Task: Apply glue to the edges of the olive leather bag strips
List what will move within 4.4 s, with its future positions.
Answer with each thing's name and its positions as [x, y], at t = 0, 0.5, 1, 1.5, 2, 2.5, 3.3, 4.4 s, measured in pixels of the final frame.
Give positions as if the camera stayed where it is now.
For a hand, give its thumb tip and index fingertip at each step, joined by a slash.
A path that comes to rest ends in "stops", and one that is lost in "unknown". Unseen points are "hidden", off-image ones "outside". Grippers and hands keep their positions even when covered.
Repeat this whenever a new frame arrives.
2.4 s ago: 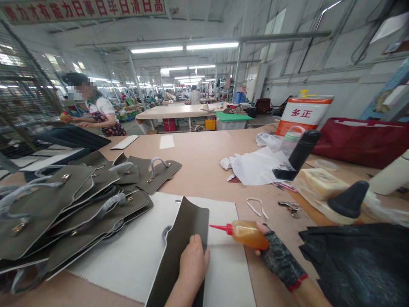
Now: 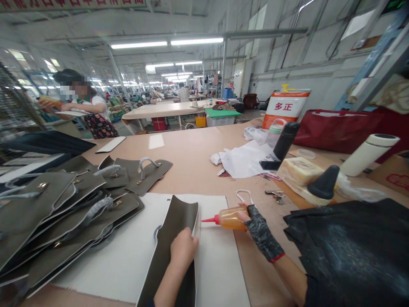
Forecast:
amber glue squeeze bottle with red nozzle: [233, 219] [224, 208] [222, 209] [223, 210] [225, 227] [228, 248] hidden [243, 230]
left hand: [190, 239]/[191, 240] [190, 239]/[192, 240] [191, 238]/[193, 240] [191, 238]/[193, 240] [191, 239]/[193, 241] [191, 239]/[194, 241] [194, 238]/[197, 238] [190, 271]/[199, 249]
right hand: [241, 212]/[240, 206] [230, 205]/[231, 195] [228, 207]/[227, 196] [229, 209]/[228, 196] [232, 223]/[230, 210] [235, 242]/[232, 226] unknown

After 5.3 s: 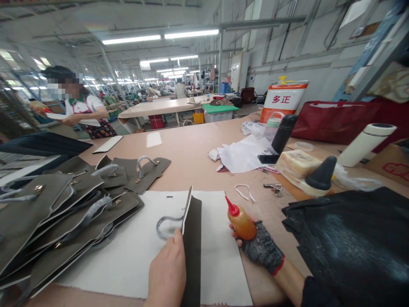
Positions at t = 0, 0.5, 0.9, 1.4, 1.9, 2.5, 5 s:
amber glue squeeze bottle with red nozzle: [242, 222] [235, 227] [237, 226] [236, 223] [237, 226] [238, 227] hidden
olive leather bag panel with handle: [189, 243] [194, 243] [186, 243] [182, 240] [185, 245] [184, 246] [221, 176]
olive leather bag panel with handle: [145, 171] [145, 171] [145, 171] [145, 171] [145, 171] [145, 171] [175, 239]
left hand: [172, 251]/[177, 234] [177, 250]/[182, 224] [199, 249]/[204, 232] [200, 245]/[208, 232] [201, 239]/[209, 218] [186, 273]/[193, 253] [200, 260]/[199, 241]
right hand: [246, 217]/[235, 220] [238, 218]/[224, 219] [240, 218]/[226, 218] [240, 218]/[226, 220] stops

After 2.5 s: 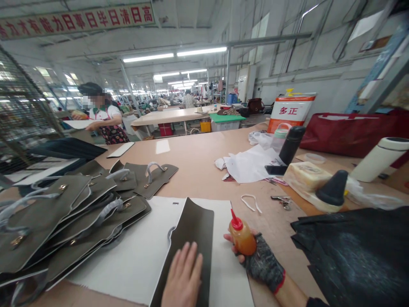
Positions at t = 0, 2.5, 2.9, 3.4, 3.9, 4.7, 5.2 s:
amber glue squeeze bottle with red nozzle: [242, 236] hidden hidden hidden [212, 215] [241, 238] [232, 223]
olive leather bag panel with handle: [189, 252] [227, 185] stops
olive leather bag panel with handle: [153, 178] [180, 245] [174, 236] [174, 235] [181, 254] [185, 259] [187, 261]
left hand: [190, 279]/[197, 259] [204, 267]/[203, 248] [196, 242]/[196, 231] [189, 245]/[194, 242] [196, 258]/[201, 263] [197, 241]/[197, 228] [200, 238]/[199, 227]

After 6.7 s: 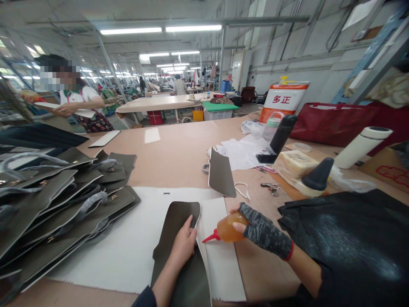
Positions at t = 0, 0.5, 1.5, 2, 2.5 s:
amber glue squeeze bottle with red nozzle: [231, 228] [237, 242] [256, 237] [239, 218] [234, 221]
left hand: [194, 228]/[192, 216] [196, 228]/[192, 216] [195, 229]/[196, 221] [199, 240]/[204, 232] [167, 236]/[151, 224]
right hand: [237, 224]/[233, 212] [243, 236]/[238, 223] [262, 221]/[251, 221] [247, 216]/[232, 221] [239, 217]/[227, 219]

